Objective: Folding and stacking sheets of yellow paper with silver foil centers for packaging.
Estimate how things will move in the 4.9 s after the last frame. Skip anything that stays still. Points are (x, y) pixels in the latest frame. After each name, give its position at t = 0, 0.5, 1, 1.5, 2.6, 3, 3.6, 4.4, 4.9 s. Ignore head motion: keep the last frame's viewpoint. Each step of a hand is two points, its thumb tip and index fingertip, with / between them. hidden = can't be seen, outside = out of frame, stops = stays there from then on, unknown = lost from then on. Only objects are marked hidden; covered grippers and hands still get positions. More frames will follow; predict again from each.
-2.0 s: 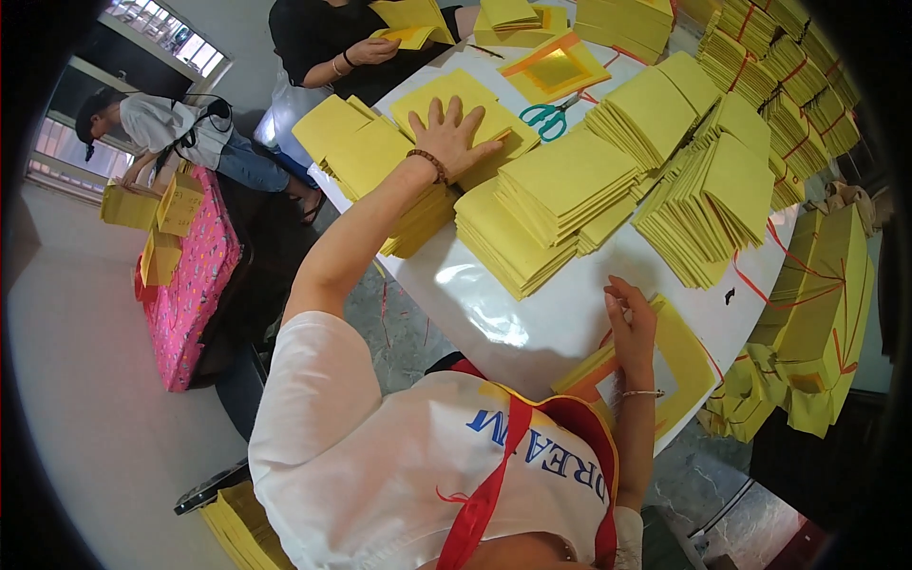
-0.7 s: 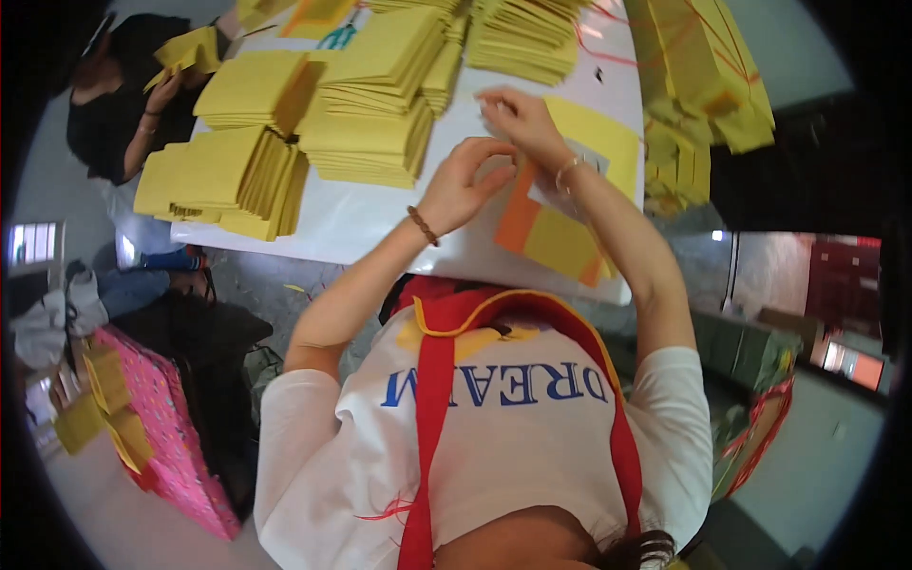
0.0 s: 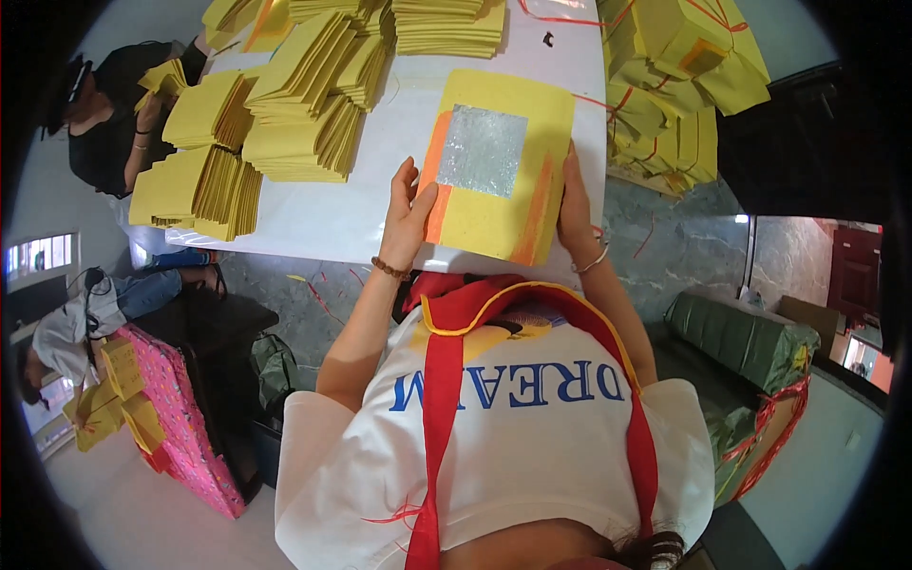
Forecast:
stack of flat yellow sheets with silver foil: (499, 167) (487, 167) (493, 171) (533, 183) stops
left hand: (432, 185)/(411, 160) (432, 142)/(424, 119) (406, 126)/(419, 120) (458, 151)/(474, 136) (444, 139)/(467, 120) (452, 177)/(469, 154) (448, 181)/(465, 165) (470, 191)/(464, 155) (497, 271)/(511, 204)
right hand: (567, 156)/(557, 133) (543, 160)/(560, 126) (568, 153)/(580, 136) (593, 167)/(570, 154) (606, 182)/(605, 148) (605, 205)/(593, 175) (608, 214)/(595, 178) (567, 233)/(578, 190) (618, 220)/(599, 178)

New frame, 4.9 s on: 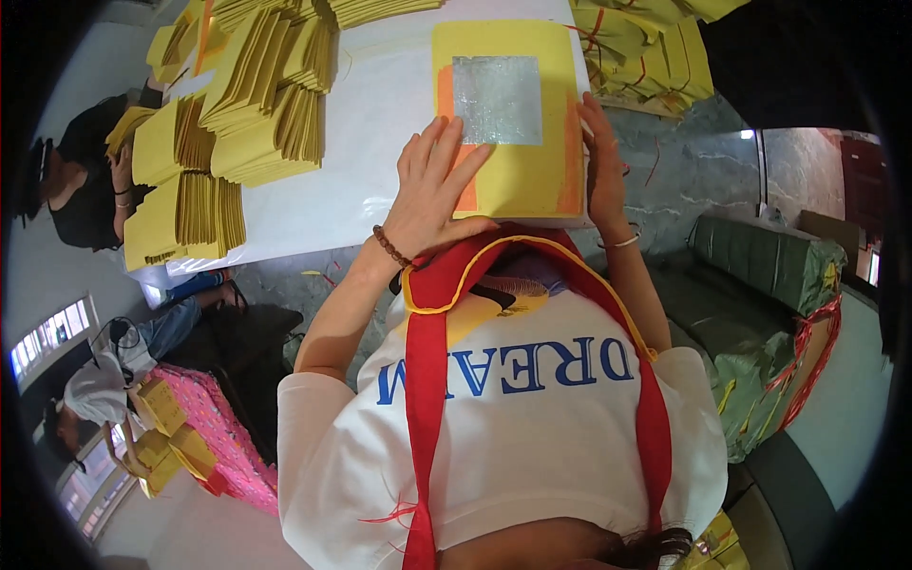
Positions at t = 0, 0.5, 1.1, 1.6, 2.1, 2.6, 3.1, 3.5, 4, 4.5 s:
left hand: (491, 221)/(487, 145) (499, 216)/(507, 155) (483, 210)/(493, 170) (479, 205)/(486, 165) (495, 220)/(488, 145) (504, 222)/(483, 142) (506, 221)/(488, 145) (501, 220)/(496, 151) (495, 213)/(498, 164) (498, 177)/(493, 172)
right hand: (611, 140)/(581, 100) (606, 147)/(583, 101) (520, 172)/(525, 136) (514, 174)/(517, 145) (593, 146)/(573, 113) (577, 161)/(554, 120) (564, 178)/(545, 141) (559, 183)/(548, 148) (542, 215)/(536, 169) (564, 202)/(555, 157)

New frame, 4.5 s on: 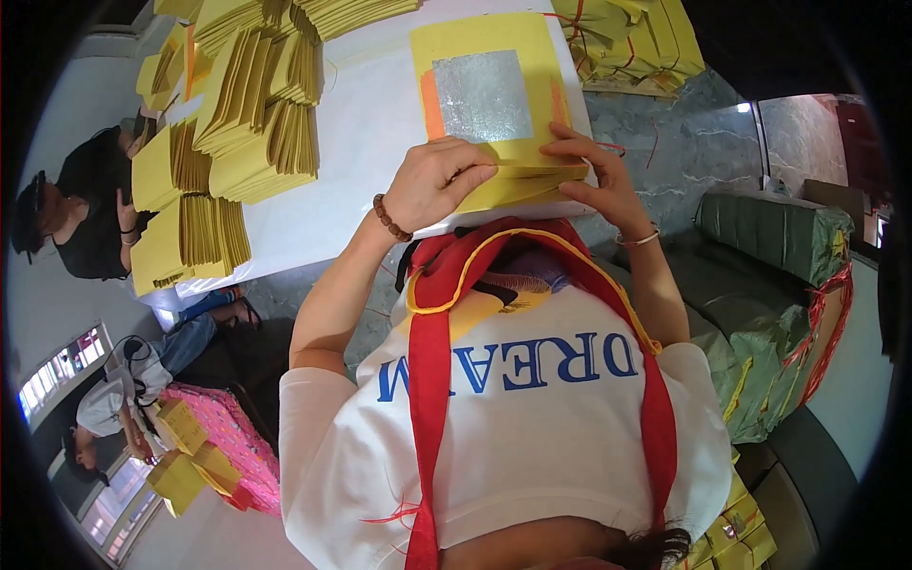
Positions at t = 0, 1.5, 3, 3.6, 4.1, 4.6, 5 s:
thin set of yellow foil sheets: (492, 103) (490, 100) (489, 98) (489, 94) (489, 91) (499, 109) (503, 129)
left hand: (491, 173)/(486, 168) (479, 159)/(482, 162) (492, 191)/(514, 172) (488, 209)/(509, 182) (479, 180)/(481, 157) (437, 169)/(462, 150) (443, 174)/(456, 154)
right hand: (561, 192)/(547, 148) (557, 167)/(548, 138) (560, 159)/(550, 139) (571, 153)/(566, 138) (563, 147)/(561, 123) (559, 146)/(549, 118) (560, 170)/(544, 147)

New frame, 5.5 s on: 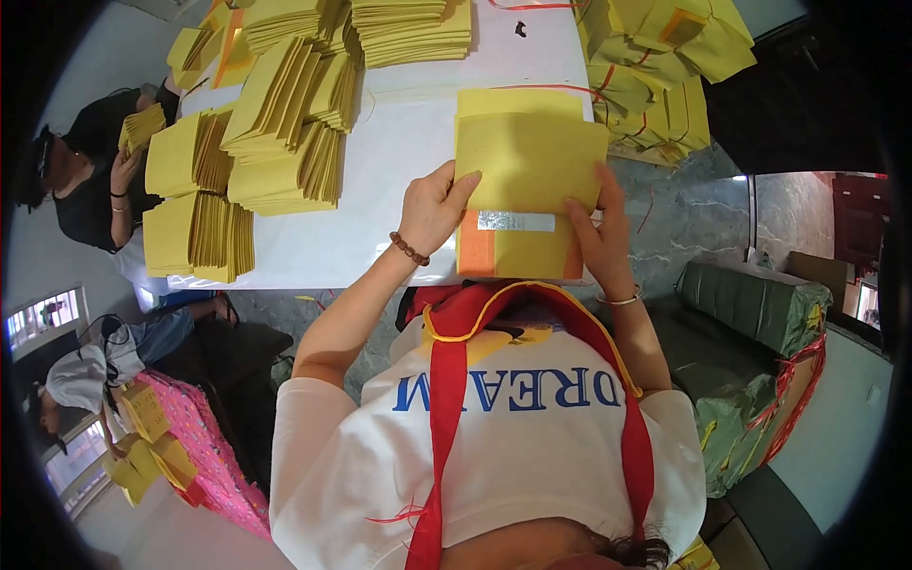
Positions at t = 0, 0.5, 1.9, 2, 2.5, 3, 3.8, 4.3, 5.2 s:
thin set of yellow foil sheets: (529, 178) (525, 177) (519, 143) (517, 145) (524, 150) (489, 146) (262, 98) (284, 93) (279, 86)
bunch of folded yellow papers: (271, 97) (271, 97) (271, 97) (271, 97) (271, 97) (271, 97) (273, 108) (289, 105) (279, 98)
left hand: (473, 178)/(469, 184) (470, 202)/(465, 199) (558, 201)/(555, 146) (554, 200)/(551, 144) (546, 184)/(543, 172) (463, 206)/(488, 184) (237, 102)/(238, 82) (263, 98)/(264, 96) (251, 83)/(266, 85)
right hand: (571, 201)/(582, 169) (565, 225)/(569, 196) (560, 193)/(562, 155) (559, 192)/(559, 154) (591, 161)/(589, 132) (532, 154)/(544, 88) (294, 127)/(317, 98) (294, 138)/(309, 100) (315, 105)/(329, 85)

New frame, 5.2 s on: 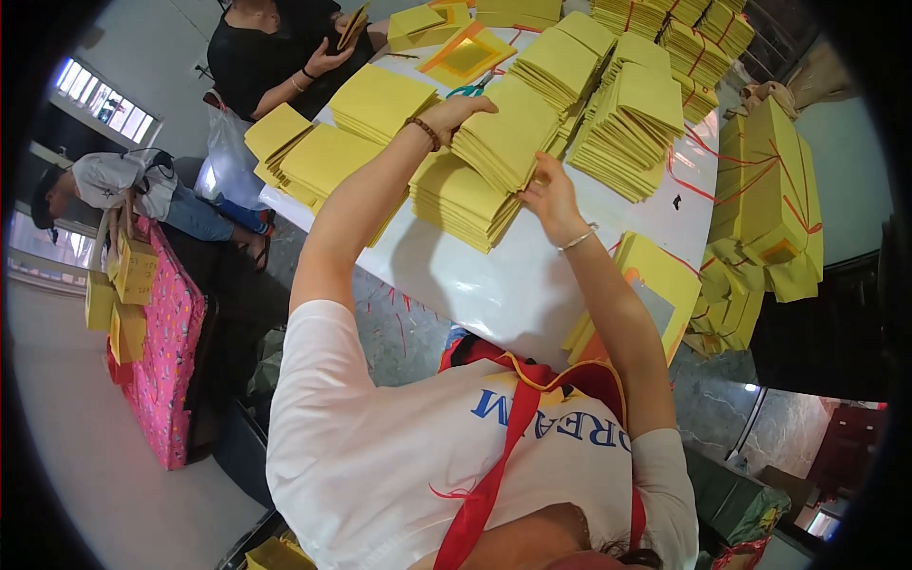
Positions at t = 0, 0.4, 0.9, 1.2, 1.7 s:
thin set of yellow foil sheets: (509, 125) (566, 153) (633, 207) (613, 230) (585, 229)
bunch of folded yellow papers: (504, 135) (586, 158) (642, 220) (624, 243) (600, 237)
left hand: (496, 106)/(497, 115) (581, 199)/(547, 117) (608, 266)/(613, 178) (606, 242)/(621, 194) (594, 210)/(593, 171)
right hand: (529, 165)/(537, 154) (618, 161)/(585, 133) (651, 219)/(630, 176) (620, 209)/(594, 183) (605, 240)/(589, 195)

